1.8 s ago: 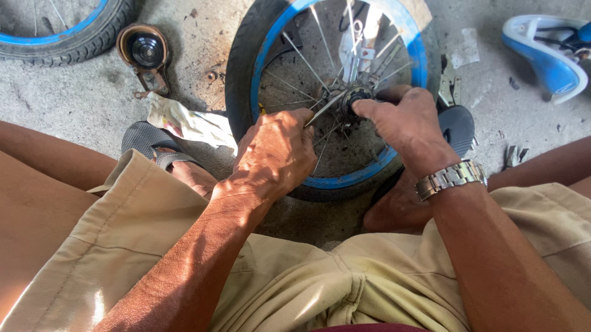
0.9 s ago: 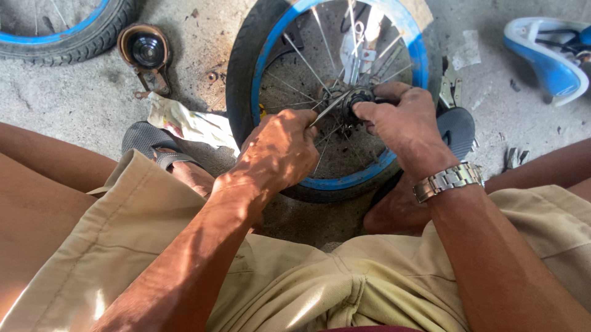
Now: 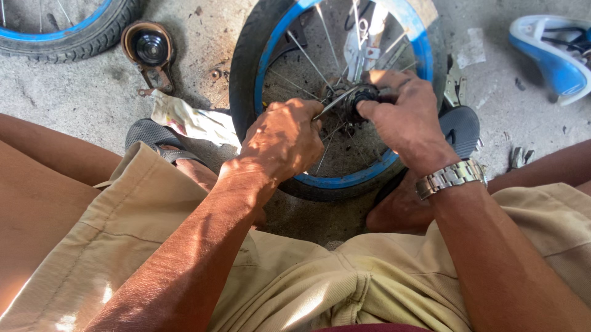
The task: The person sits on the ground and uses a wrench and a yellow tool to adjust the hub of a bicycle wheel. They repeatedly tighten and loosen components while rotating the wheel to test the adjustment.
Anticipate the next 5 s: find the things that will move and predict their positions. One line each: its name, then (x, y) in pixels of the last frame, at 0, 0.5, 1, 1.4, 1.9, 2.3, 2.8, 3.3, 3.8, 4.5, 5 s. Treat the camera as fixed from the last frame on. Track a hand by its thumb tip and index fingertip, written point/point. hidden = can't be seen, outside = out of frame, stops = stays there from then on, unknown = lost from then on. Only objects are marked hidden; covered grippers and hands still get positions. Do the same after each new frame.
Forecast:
small bicycle wheel with blue rim: (339, 92) (339, 94) (340, 94) (340, 93) (338, 94) (337, 95) (337, 94) (336, 93) (343, 91) (356, 81) (382, 56)
screwdriver with yellow and black handle: (316, 116) (315, 118) (313, 119) (316, 117) (315, 117) (312, 116) (310, 114) (312, 111) (306, 115) (312, 119) (325, 103)
left hand: (314, 119)/(319, 126) (316, 118)/(318, 125) (313, 125)/(320, 127) (314, 120)/(320, 123) (318, 118)/(325, 114) (310, 119)/(318, 124) (310, 117)/(318, 112) (309, 112)/(319, 113) (307, 119)/(309, 117) (310, 124)/(314, 129) (329, 107)/(331, 96)
right hand: (362, 108)/(368, 87) (363, 105)/(380, 76) (363, 107)/(374, 87) (362, 105)/(368, 87) (358, 105)/(376, 70) (359, 109)/(365, 94) (359, 108)/(367, 84) (356, 101)/(357, 91) (370, 73)/(381, 75) (404, 30)/(381, 48) (470, 1)/(438, 32)

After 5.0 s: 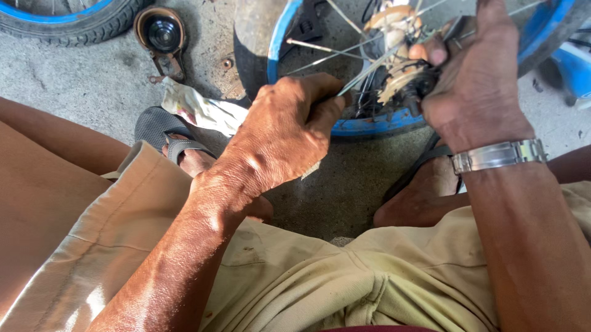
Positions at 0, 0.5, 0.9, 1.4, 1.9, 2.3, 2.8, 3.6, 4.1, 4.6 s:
small bicycle wheel with blue rim: (399, 48) (395, 40) (402, 40) (403, 41) (397, 42) (384, 43) (372, 51) (371, 51) (376, 45) (396, 62)
screwdriver with yellow and black handle: (340, 94) (346, 105) (340, 113) (350, 116) (342, 115) (330, 107) (315, 112) (311, 117) (339, 85) (324, 83)
left hand: (344, 98)/(346, 88) (340, 113)/(342, 112) (332, 113)/(329, 122) (346, 119)/(342, 127) (337, 120)/(330, 128) (328, 113)/(323, 118) (309, 121)/(309, 121) (311, 118)/(309, 126) (334, 101)/(322, 132) (353, 102)/(318, 58)
right hand: outside/(460, 24) outside/(474, 30) (511, 1)/(483, 32) (508, 8)/(479, 34) (509, 7)/(469, 40) (490, 11)/(449, 37) (460, 17)/(422, 43) (463, 27)/(422, 48) (456, 18)/(409, 26) (423, 19)/(402, 12)

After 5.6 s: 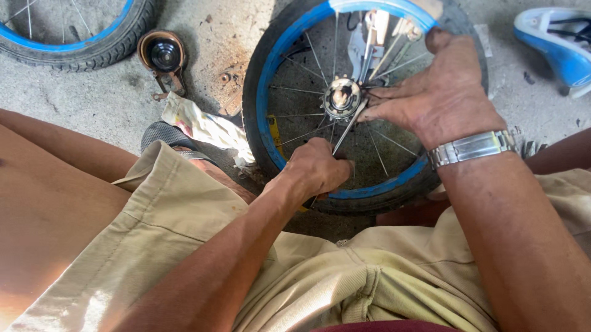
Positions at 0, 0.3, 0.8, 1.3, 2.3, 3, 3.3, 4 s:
small bicycle wheel with blue rim: (358, 98) (360, 94) (357, 94) (359, 90) (324, 96) (324, 101) (331, 103) (324, 97)
screwdriver with yellow and black handle: (332, 153) (332, 164) (321, 153) (318, 142) (265, 160) (184, 91) (237, 70) (309, 128)
left hand: (350, 165)/(334, 179) (367, 174)/(353, 164) (350, 156)/(343, 156) (341, 144)/(334, 145) (303, 110)/(317, 111) (195, 82)/(194, 89) (243, 53)/(240, 54) (298, 161)/(294, 165)
right hand: (428, 31)/(384, 31) (452, 33)/(422, 57) outside (406, 68)/(371, 88) (376, 40)/(366, 52) (376, 70)/(367, 68) (361, 75)/(358, 79) (354, 86)/(344, 92)

